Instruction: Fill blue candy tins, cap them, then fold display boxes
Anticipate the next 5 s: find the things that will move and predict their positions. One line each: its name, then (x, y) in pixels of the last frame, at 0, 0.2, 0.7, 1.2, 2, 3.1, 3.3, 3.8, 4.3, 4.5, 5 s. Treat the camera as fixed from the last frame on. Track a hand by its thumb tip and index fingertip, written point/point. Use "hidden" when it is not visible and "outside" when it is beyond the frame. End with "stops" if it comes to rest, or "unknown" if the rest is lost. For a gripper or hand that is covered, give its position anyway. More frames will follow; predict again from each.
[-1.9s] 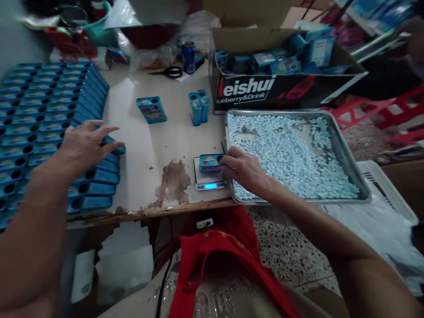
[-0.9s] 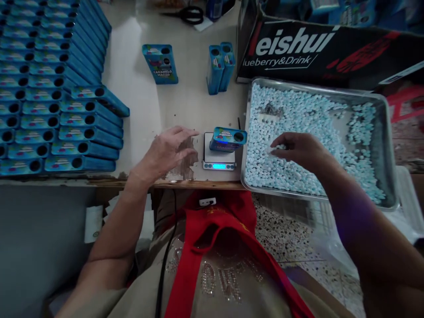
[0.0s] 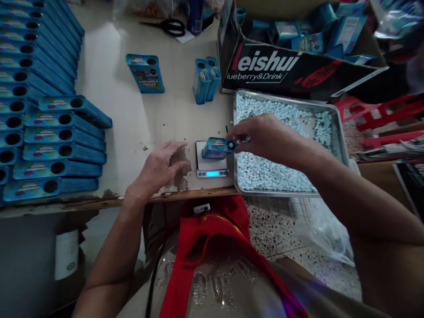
blue candy tin: (217, 148) (217, 148) (217, 148) (217, 148) (78, 95) (71, 97) stops
blue candy tin: (146, 73) (146, 73) (146, 73) (146, 73) (143, 81) (216, 146) stops
left hand: (186, 163)/(190, 146) (187, 161)/(188, 146) (200, 154)/(195, 133) (219, 158)/(220, 135) (88, 101)/(93, 91) (142, 118)/(113, 91) (171, 132)/(142, 110) (179, 154)/(179, 141) (176, 162)/(179, 150) (170, 161)/(172, 149) (169, 159)/(170, 147)
right hand: (236, 147)/(225, 146) (238, 141)/(238, 140) (265, 153)/(263, 154) (232, 144)/(234, 145) (148, 79)/(147, 75) (269, 166)/(273, 151) (265, 165)/(260, 156) (259, 161)/(259, 158) (241, 146)/(239, 141) (239, 140)/(226, 140) (248, 137)/(239, 141)

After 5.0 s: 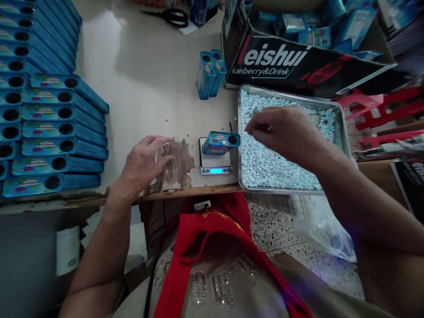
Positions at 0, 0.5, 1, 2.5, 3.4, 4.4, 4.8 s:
left hand: (173, 156)/(174, 143) (207, 142)/(206, 135) (221, 138)/(217, 136) (188, 149)/(185, 145) (198, 141)/(195, 137) (211, 163)/(207, 124) (211, 162)/(209, 125)
right hand: (255, 133)/(245, 137) (251, 162)/(246, 154) (264, 156)/(266, 156) (265, 157)/(266, 155) (252, 136)/(244, 132) (212, 84)/(213, 72) (197, 70)/(206, 71)

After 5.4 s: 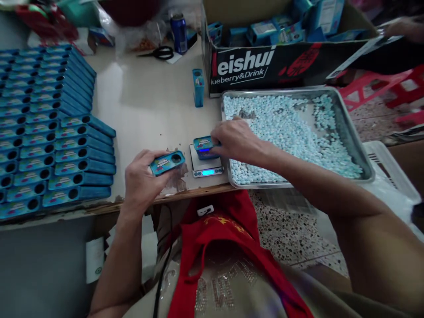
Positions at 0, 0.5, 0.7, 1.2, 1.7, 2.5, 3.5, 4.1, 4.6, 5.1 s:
blue candy tin: (167, 163) (201, 174) (203, 175) (159, 162) (94, 115) (86, 112) stops
left hand: (179, 167)/(172, 155) (207, 183)/(202, 166) (208, 183)/(206, 167) (166, 162)/(155, 142) (107, 114)/(96, 106) (188, 166)/(189, 156) (181, 163)/(179, 148) (178, 161)/(174, 147) (178, 162)/(174, 152) (174, 163)/(172, 154)
right hand: (212, 145)/(217, 144) (253, 160)/(250, 162) (253, 150)/(247, 149) (213, 145)/(197, 138) (253, 163)/(254, 146) (244, 136)/(248, 143) (220, 142)/(210, 142) (225, 128)/(224, 125) (239, 165)/(232, 154) (254, 154)/(256, 150)

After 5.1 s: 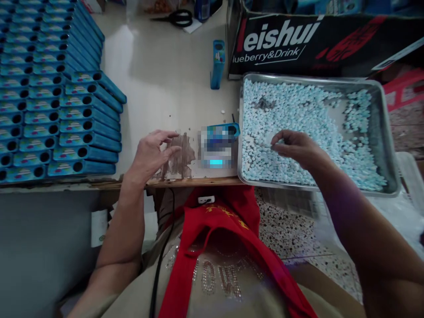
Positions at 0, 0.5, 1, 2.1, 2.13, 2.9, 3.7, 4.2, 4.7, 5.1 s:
blue candy tin: (222, 135) (222, 135) (220, 134) (135, 42) (121, 35) (109, 84) (94, 73) stops
blue candy tin: (217, 64) (217, 64) (217, 64) (216, 78) (217, 80) (222, 122) (214, 146) stops
left hand: (181, 147)/(180, 137) (181, 152)/(180, 140) (219, 143)/(218, 128) (141, 32)/(131, 17) (126, 11)/(115, 3) (131, 70)/(108, 56) (165, 150)/(170, 137) (84, 65)/(67, 43) (144, 117)/(149, 101) (135, 96)/(120, 77)
right hand: (268, 148)/(271, 144) (246, 129)/(246, 126) (260, 121)/(258, 118) (219, 79)/(227, 79) (220, 82)/(228, 81) (227, 123)/(233, 127) (224, 96)/(219, 100) (195, 95)/(193, 95) (88, 63)/(75, 63) (156, 60)/(160, 63)

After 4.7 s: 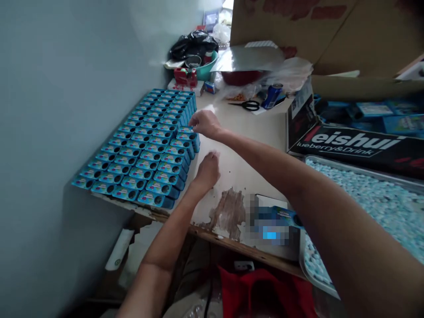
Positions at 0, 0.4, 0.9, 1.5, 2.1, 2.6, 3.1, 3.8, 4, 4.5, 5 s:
blue candy tin: (276, 216) (276, 216) (276, 216) (276, 216) (276, 216) (284, 208) (371, 206) (349, 203) (337, 198) (374, 204) (303, 188)
left hand: (216, 165)/(222, 154) (211, 146)/(205, 132) (183, 130)/(182, 128) (209, 122)/(195, 124) (233, 167)/(225, 160) (283, 219)/(280, 198) (377, 212)/(393, 219) (347, 198)/(364, 197) (328, 195)/(341, 190) (371, 211)/(385, 218) (307, 198)/(296, 179)
right hand: (198, 127)/(190, 125) (259, 143)/(257, 142) (376, 219)/(358, 212) (384, 244)/(379, 239) (339, 247)/(339, 245) (383, 222)/(369, 232) (379, 204)/(362, 204) (368, 205)/(360, 202) (373, 203)/(357, 202) (416, 206)/(371, 202) (392, 215)/(378, 211)

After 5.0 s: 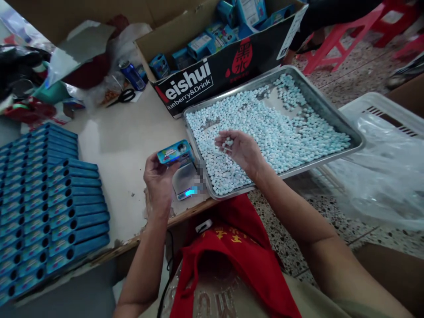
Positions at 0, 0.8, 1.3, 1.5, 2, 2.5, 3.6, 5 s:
blue candy tin: (175, 155) (181, 173) stops
left hand: (181, 161)/(166, 153) (138, 195)/(131, 191) (151, 195)/(148, 191) (151, 196)/(149, 192) (153, 198)/(149, 193) (163, 193)/(162, 187) (154, 193)/(152, 188) (174, 185)/(163, 172)
right hand: (226, 132)/(221, 135) (225, 159)/(226, 155) (197, 170)/(205, 163) (184, 172)/(190, 166) (189, 165)/(183, 163) (230, 169)/(228, 167) (174, 181)/(175, 175) unknown

